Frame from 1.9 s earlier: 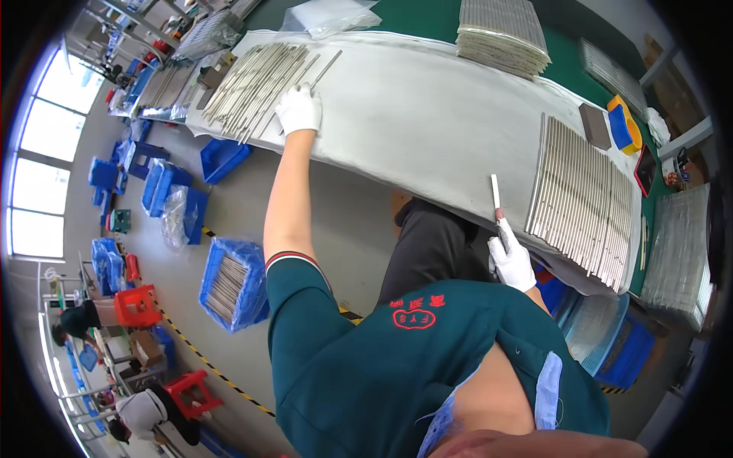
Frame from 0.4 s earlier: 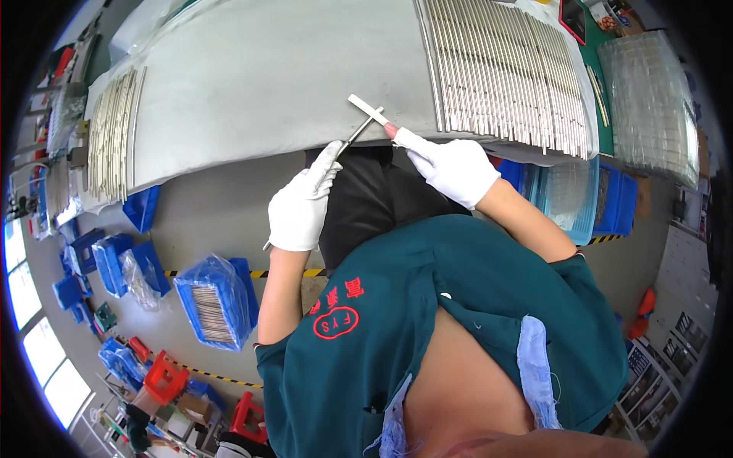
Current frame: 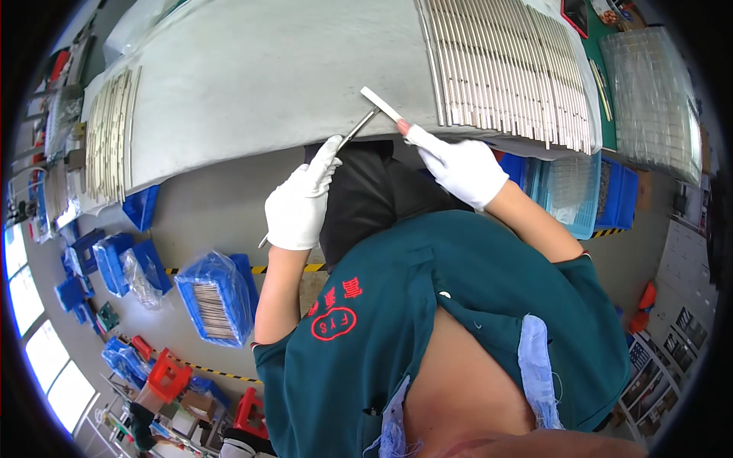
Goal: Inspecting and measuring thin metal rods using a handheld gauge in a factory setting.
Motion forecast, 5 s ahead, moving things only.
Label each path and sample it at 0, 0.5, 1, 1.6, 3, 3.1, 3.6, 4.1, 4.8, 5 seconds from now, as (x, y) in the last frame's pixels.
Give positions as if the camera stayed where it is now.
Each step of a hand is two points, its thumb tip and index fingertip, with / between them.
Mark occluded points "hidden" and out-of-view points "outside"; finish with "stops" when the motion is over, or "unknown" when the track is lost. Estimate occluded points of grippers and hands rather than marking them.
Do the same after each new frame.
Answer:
flat metal hand file: (400, 121) (413, 128) (383, 114) (395, 123) (407, 138) (409, 139) (399, 115) (395, 126) (395, 126) (385, 106)
thin metal rod: (320, 173) (319, 171) (319, 170) (319, 172) (349, 173) (351, 174) (367, 174) (368, 185) (372, 183) (372, 180)
left hand: (326, 173)/(337, 139) (325, 172)/(336, 140) (329, 169)/(333, 140) (332, 170)/(334, 145) (356, 174)/(354, 148) (358, 175)/(356, 149) (367, 145)/(381, 153) (373, 141)/(383, 145) (376, 141)/(387, 143) unknown
right hand: (424, 155)/(402, 126) (438, 162)/(417, 132) (411, 150)/(385, 119) (421, 156)/(396, 127) (433, 170)/(406, 142) (435, 169)/(408, 141) (419, 155)/(405, 114) (418, 167)/(397, 128) (423, 170)/(397, 129) (407, 156)/(389, 111)

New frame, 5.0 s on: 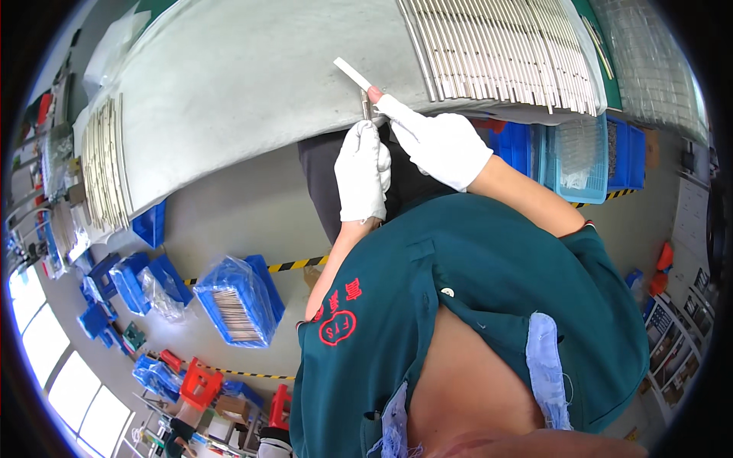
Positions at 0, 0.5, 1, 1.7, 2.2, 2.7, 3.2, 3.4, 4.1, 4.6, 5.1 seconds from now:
flat metal hand file: (371, 89) (377, 87) hidden hidden (353, 98) (346, 101) (372, 96) (391, 87) (387, 116) (371, 113) (401, 130)
thin metal rod: (369, 168) (367, 161) (422, 55) hidden hidden hidden hidden hidden hidden hidden hidden
thin metal rod: hidden hidden hidden hidden hidden (125, 156) (169, 111) (278, 92) (318, 171) (322, 176) (327, 179)
right hand: (403, 138)/(376, 95) (397, 130)/(380, 89) (376, 130)/(373, 121) (378, 132)/(360, 109) (373, 128)/(353, 97) (371, 134)/(347, 102) (392, 133)/(373, 100) (409, 123)/(394, 85) (418, 145)/(389, 117) (409, 142)/(374, 120) (427, 152)/(395, 128)

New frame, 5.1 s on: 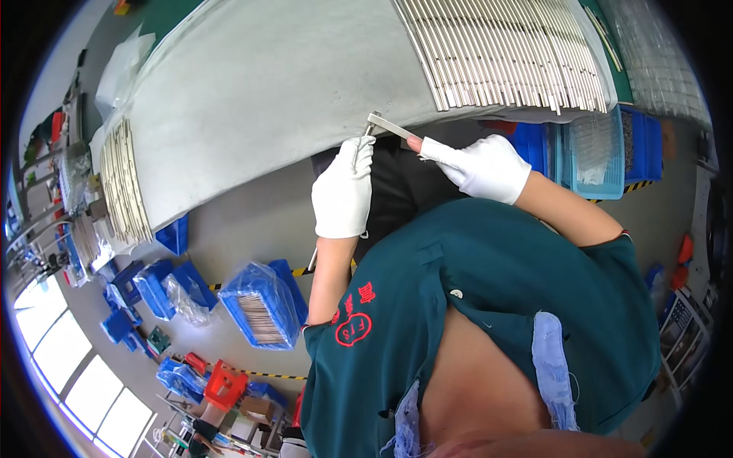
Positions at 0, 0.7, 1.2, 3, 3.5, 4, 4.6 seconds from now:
flat metal hand file: (411, 137) (407, 116) (407, 137) (400, 110) (398, 124) (376, 105) (393, 120)
thin metal rod: (341, 189) (344, 184) (350, 180) (379, 175) stops
left hand: (366, 149)/(363, 136) (366, 149)/(362, 136) (365, 150)/(367, 144) (377, 136)/(383, 129) stops
right hand: (438, 158)/(404, 136) (434, 145)/(406, 121) (435, 161)/(403, 141) (425, 147)/(400, 110) (431, 159)/(396, 125) (408, 145)/(373, 112) (423, 152)/(389, 120)

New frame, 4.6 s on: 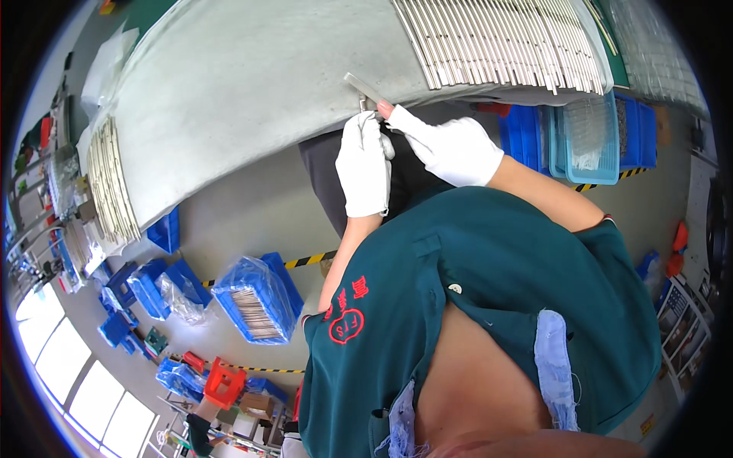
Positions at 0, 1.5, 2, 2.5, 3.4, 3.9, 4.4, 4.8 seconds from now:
flat metal hand file: (383, 103) (374, 97) (374, 88) (401, 77) (394, 66) (413, 97) (394, 120) (398, 104)
thin metal rod: (370, 165) (498, 38) hidden hidden hidden hidden hidden hidden
bunch of thin metal rods: (114, 180) (114, 180) (114, 180) (118, 182) (136, 159) (142, 156) stops
left hand: (369, 122)/(374, 118) (507, 77)/(520, 68) (482, 38)/(515, 20) (147, 151)/(139, 162) (154, 139)/(143, 146) (196, 110)/(178, 113) (217, 132)/(203, 130) (237, 140)/(215, 139)
right hand: (414, 136)/(379, 103) (380, 109)/(386, 128) (396, 119)/(386, 117) (414, 110)/(400, 78) (408, 99)/(396, 71) (423, 134)/(415, 87) (411, 155)/(395, 111) (413, 138)/(399, 99)

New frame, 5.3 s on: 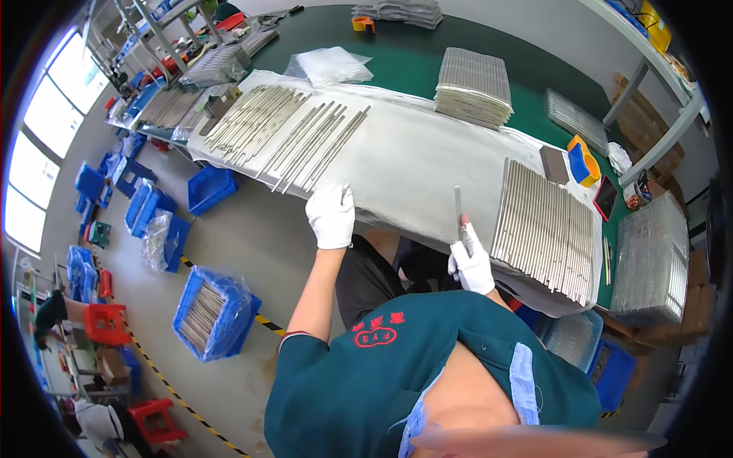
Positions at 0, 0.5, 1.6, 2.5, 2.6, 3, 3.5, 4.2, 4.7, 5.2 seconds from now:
flat metal hand file: (460, 218) (457, 195) (466, 235) (454, 252) (453, 254) (453, 246) (459, 256) (464, 253) (467, 265) (459, 264)
thin metal rod: (339, 151) (342, 155) (397, 213) (396, 259) (398, 260) (394, 262) (396, 266) stops
left hand: (350, 191)/(346, 179) (358, 158)/(352, 152) (410, 196)/(415, 210) (425, 251)/(422, 245) (426, 251)/(424, 245) (430, 256)/(427, 249) (430, 259)/(431, 250) (433, 256)/(431, 249) stops
right hand: (453, 243)/(462, 217) (449, 219)/(459, 195) (460, 259)/(464, 235) (459, 284)/(458, 255) (461, 285)/(458, 263) (463, 278)/(454, 251) (463, 285)/(458, 256) (467, 281)/(462, 254) (470, 296)/(466, 269) (463, 285)/(457, 258)

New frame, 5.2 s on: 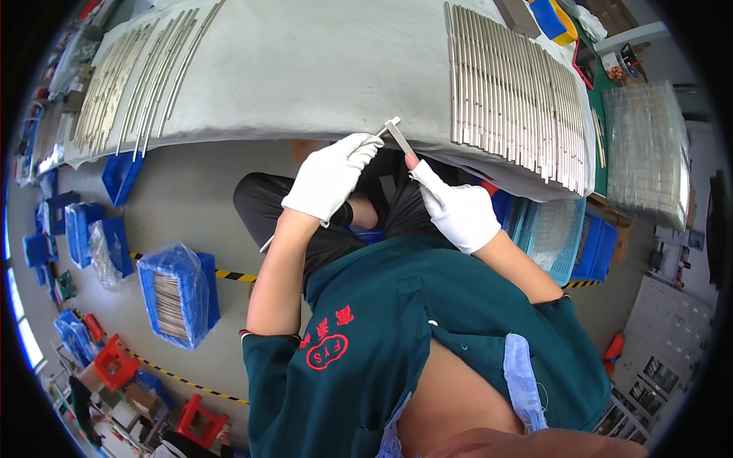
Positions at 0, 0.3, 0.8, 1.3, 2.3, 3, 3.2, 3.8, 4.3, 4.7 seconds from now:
flat metal hand file: (410, 155) (403, 140) (411, 140) (428, 150) (395, 133) (396, 131) (395, 116) (388, 115) (387, 145) (385, 168)
thin metal rod: (328, 181) (328, 179) (327, 182) (335, 179) (363, 195) (365, 197) (367, 195) (365, 194) (383, 144) (387, 62)
left hand: (369, 148)/(365, 138) (371, 148)/(369, 142) (372, 148)/(371, 143) (374, 152)/(381, 150) (380, 147)/(382, 139) (380, 149)/(381, 142) (383, 150)/(384, 140) (378, 143)/(383, 139) (413, 157)/(465, 137) (394, 91)/(402, 78)
right hand: (422, 182)/(405, 149) (423, 175)/(403, 143) (433, 177)/(412, 147) (435, 189)/(425, 155) (408, 181)/(399, 137) (414, 182)/(404, 149) (408, 173)/(401, 128) (402, 172)/(395, 124) (393, 201)/(382, 166) (398, 203)/(388, 192)

